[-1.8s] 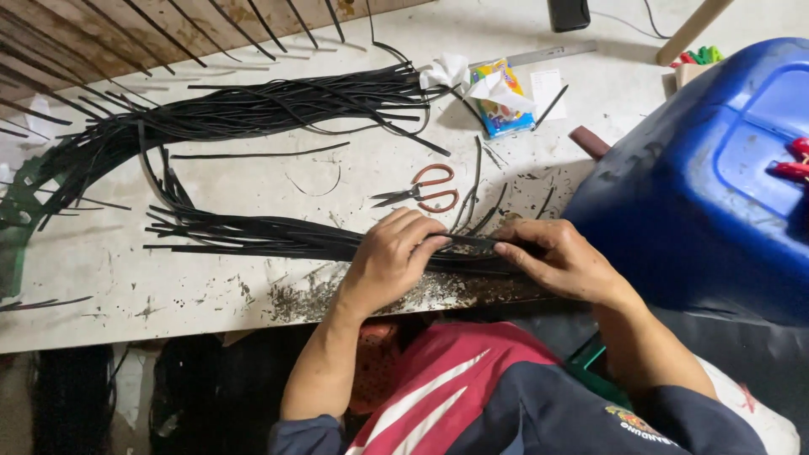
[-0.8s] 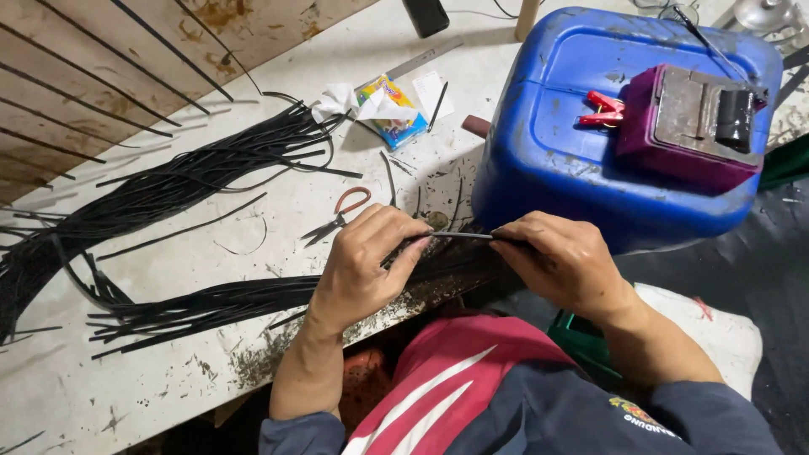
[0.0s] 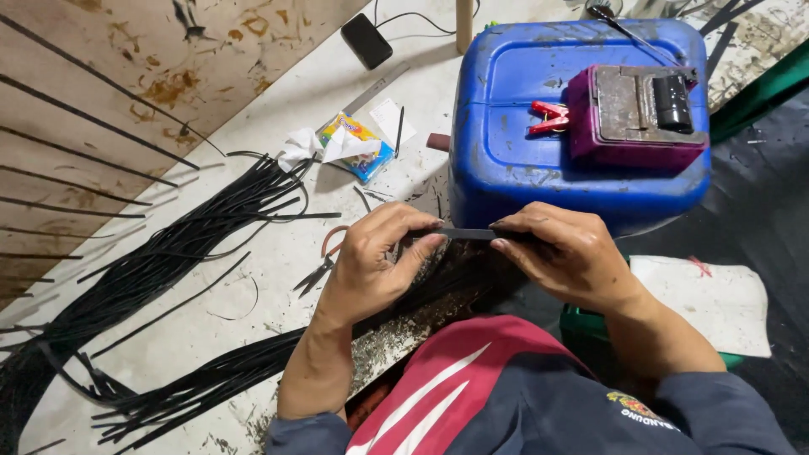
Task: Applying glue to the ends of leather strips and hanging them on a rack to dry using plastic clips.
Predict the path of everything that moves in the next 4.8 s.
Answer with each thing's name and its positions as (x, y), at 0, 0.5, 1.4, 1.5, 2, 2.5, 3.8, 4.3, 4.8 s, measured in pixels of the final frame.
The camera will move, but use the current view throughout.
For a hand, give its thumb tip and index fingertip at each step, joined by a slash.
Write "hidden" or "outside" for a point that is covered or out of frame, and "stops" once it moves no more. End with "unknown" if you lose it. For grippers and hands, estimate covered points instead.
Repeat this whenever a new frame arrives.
black leather strip: (468, 234) (496, 214) (615, 86) (610, 87) (605, 95) (605, 103) (649, 102) stops
left hand: (439, 236)/(443, 226) (485, 215)/(497, 205) (579, 78)/(584, 75) (573, 83)/(579, 79) (568, 92)/(574, 94) (570, 109)/(579, 104) (610, 106)/(619, 105) (605, 106)/(617, 106) (600, 107)/(615, 108)
right hand: (497, 239)/(493, 228) (506, 222)/(503, 212) (657, 88)/(653, 88) (652, 89)/(651, 89) (637, 90)/(638, 95) (652, 94)/(648, 105) (697, 104)/(689, 106) (698, 102)/(694, 105) (700, 109)/(694, 107)

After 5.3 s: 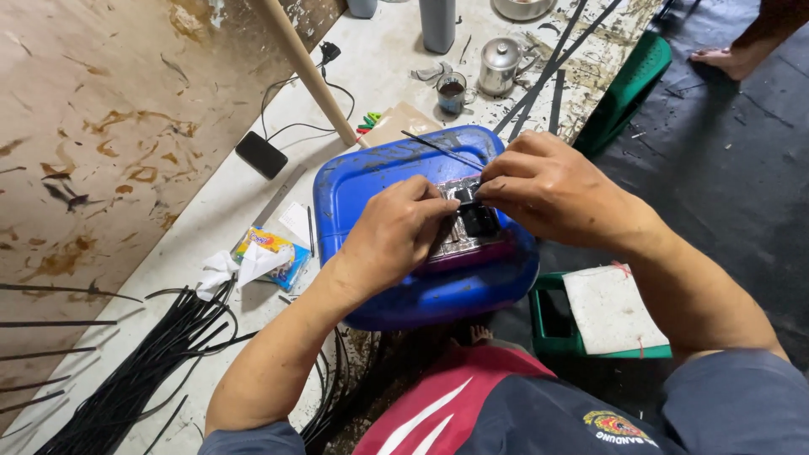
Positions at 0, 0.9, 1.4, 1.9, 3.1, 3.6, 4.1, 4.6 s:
right hand: (479, 197)/(480, 198) (479, 199)/(474, 206) (489, 200)/(483, 203) (502, 198)/(501, 199) (497, 202)/(498, 203) (510, 201)/(511, 205) (516, 205)/(517, 208) (505, 204)/(504, 205)

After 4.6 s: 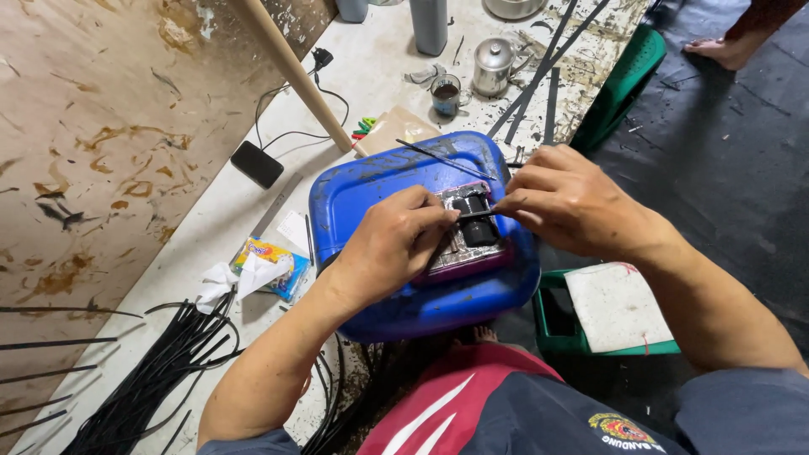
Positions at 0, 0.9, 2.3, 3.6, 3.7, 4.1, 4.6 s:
right hand: (503, 212)/(503, 212) (482, 212)/(484, 214) (499, 211)/(501, 216) (511, 213)/(510, 215) (518, 212)/(517, 217) (490, 212)/(489, 218) (479, 216)/(480, 219)

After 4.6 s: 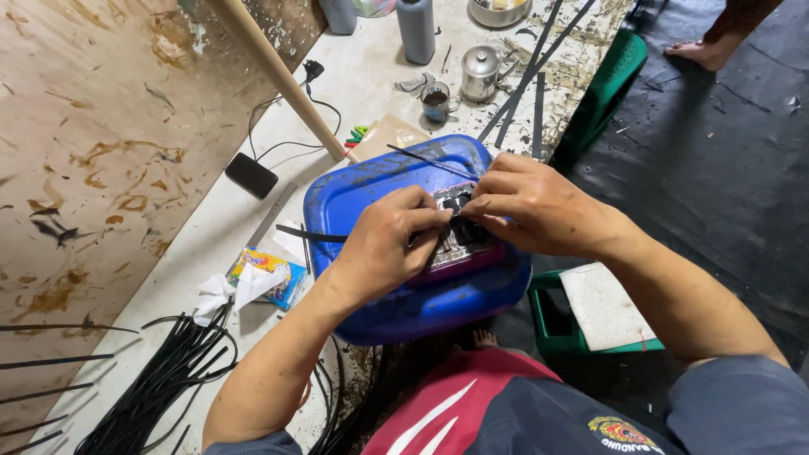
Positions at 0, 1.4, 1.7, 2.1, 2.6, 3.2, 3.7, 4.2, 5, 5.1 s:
right hand: (470, 215)/(471, 218) (498, 209)/(497, 215) (471, 213)/(473, 218) (495, 206)/(493, 212) (501, 208)/(500, 210) (496, 210)/(495, 213) (498, 205)/(497, 207) (496, 206)/(495, 207) (482, 207)/(480, 207) (473, 209)/(474, 210)

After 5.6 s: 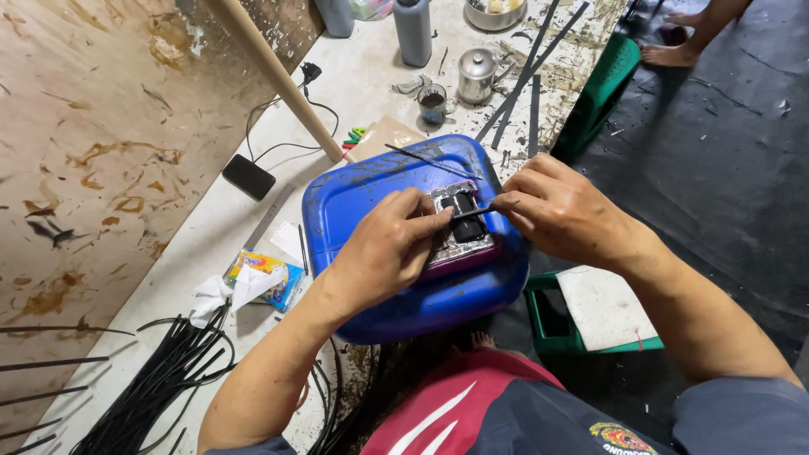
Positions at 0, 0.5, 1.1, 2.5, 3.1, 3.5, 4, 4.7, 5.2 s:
black leather strip: (478, 211) (502, 204) (526, 198) (530, 322) outside outside outside outside outside
left hand: (433, 231)/(453, 224) (449, 248)/(476, 208) (488, 273)/(499, 197) (497, 319)/(488, 342) outside outside outside outside outside
right hand: (499, 205)/(499, 206) (523, 201)/(518, 199) (541, 195)/(541, 191) (542, 326)/(546, 320) outside outside outside outside outside

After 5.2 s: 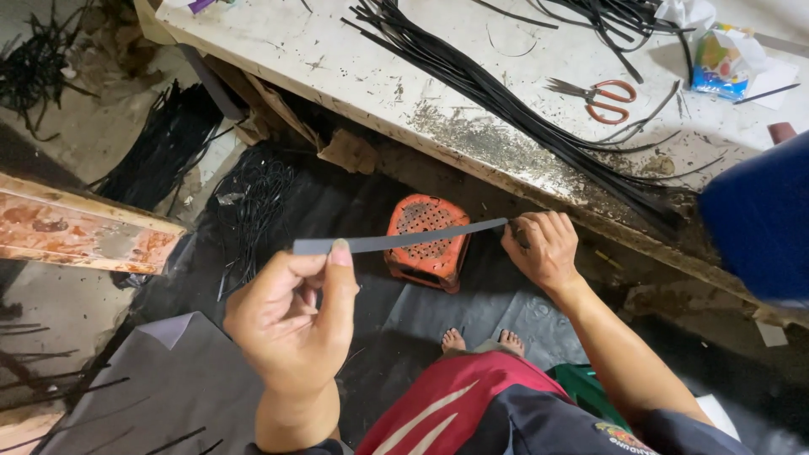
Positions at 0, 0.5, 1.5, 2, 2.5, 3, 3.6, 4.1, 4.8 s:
black leather strip: (487, 225) (472, 193) (388, 29) outside outside outside hidden hidden hidden
left hand: (342, 250)/(340, 276) (297, 253)/(297, 275) (312, 176)/(314, 197) (298, 118)/(318, 144) (283, 48)/(303, 75) outside unknown
right hand: (507, 223)/(518, 224) (522, 186)/(531, 194) outside outside outside outside outside outside outside

